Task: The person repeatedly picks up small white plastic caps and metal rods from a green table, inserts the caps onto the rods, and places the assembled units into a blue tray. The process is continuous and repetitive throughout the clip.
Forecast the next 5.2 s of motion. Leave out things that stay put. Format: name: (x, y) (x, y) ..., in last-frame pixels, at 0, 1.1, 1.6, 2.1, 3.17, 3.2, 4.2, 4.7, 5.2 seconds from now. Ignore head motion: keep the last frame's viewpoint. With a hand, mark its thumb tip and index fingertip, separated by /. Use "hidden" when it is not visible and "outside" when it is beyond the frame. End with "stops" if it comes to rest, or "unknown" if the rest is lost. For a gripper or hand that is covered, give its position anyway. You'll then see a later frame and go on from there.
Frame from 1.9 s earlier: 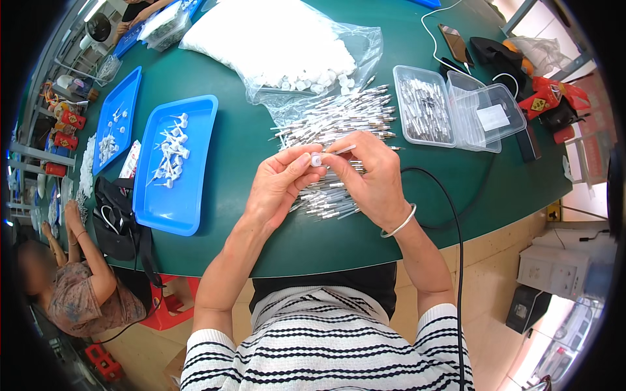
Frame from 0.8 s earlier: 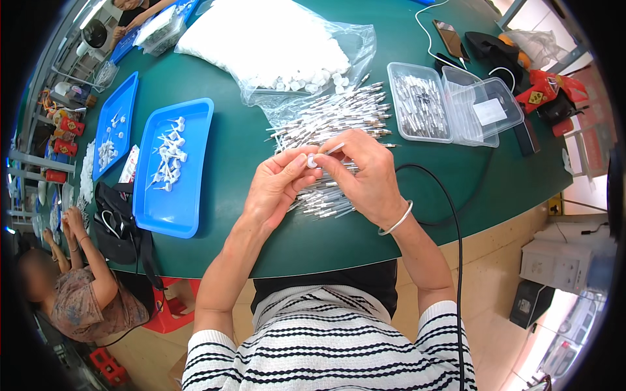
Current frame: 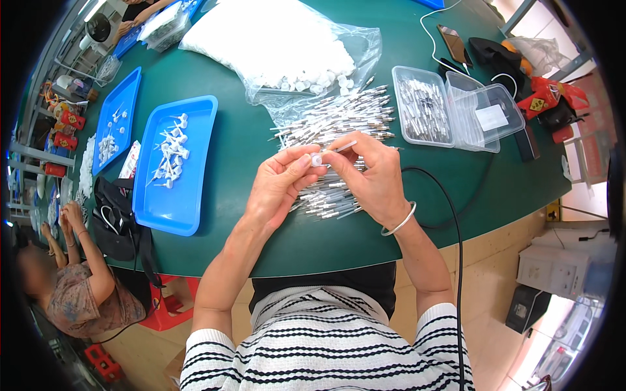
thin metal rod with white sleeve: (339, 149) (334, 159) (337, 151) (326, 156) (322, 164) (322, 163) (304, 160) stops
left hand: (307, 157)/(316, 148) (308, 160)/(315, 151) (306, 157)/(314, 148) (305, 158)/(307, 141) (307, 166)/(308, 153) (308, 167)/(308, 154) (307, 167)/(308, 149) (309, 165)/(304, 159) (306, 164)/(306, 162)
right hand: (329, 156)/(333, 151) (328, 164)/(331, 157) (326, 159)/(328, 153) (332, 161)/(332, 155) (326, 165)/(332, 165) (327, 164)/(331, 163) (324, 165)/(324, 159) (324, 164)/(328, 154) (319, 167)/(323, 158)

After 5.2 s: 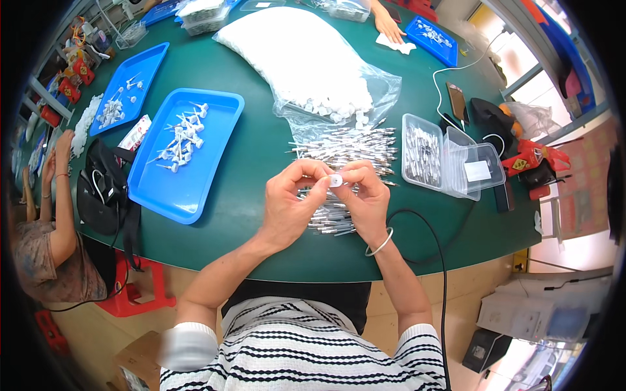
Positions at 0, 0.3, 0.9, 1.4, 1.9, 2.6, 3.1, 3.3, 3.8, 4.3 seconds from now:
small white plastic cap: (335, 180) (331, 180) (328, 185) (332, 184) (337, 179) (328, 191) (326, 190) (181, 135) hidden hidden
thin metal rod with white sleeve: (325, 180) (321, 176) (318, 180) (317, 180) (322, 180) (322, 183) (319, 186) (171, 145) hidden hidden
left hand: (326, 180)/(326, 178) (317, 170)/(320, 172) (322, 178)/(321, 180) (323, 178)/(322, 177) (324, 179)/(319, 174) (320, 173)/(322, 178) (318, 177)/(317, 179) (216, 133)/(216, 136) (176, 127)/(171, 121) (199, 189)/(196, 181)
right hand: (333, 186)/(338, 179) (333, 187)/(340, 181) (333, 187)/(339, 181) (333, 187)/(341, 182) (339, 186)/(348, 179) (328, 193)/(337, 188) (328, 195)/(337, 181) (329, 231)/(334, 216) (491, 251)/(490, 247) (530, 138)/(536, 143)

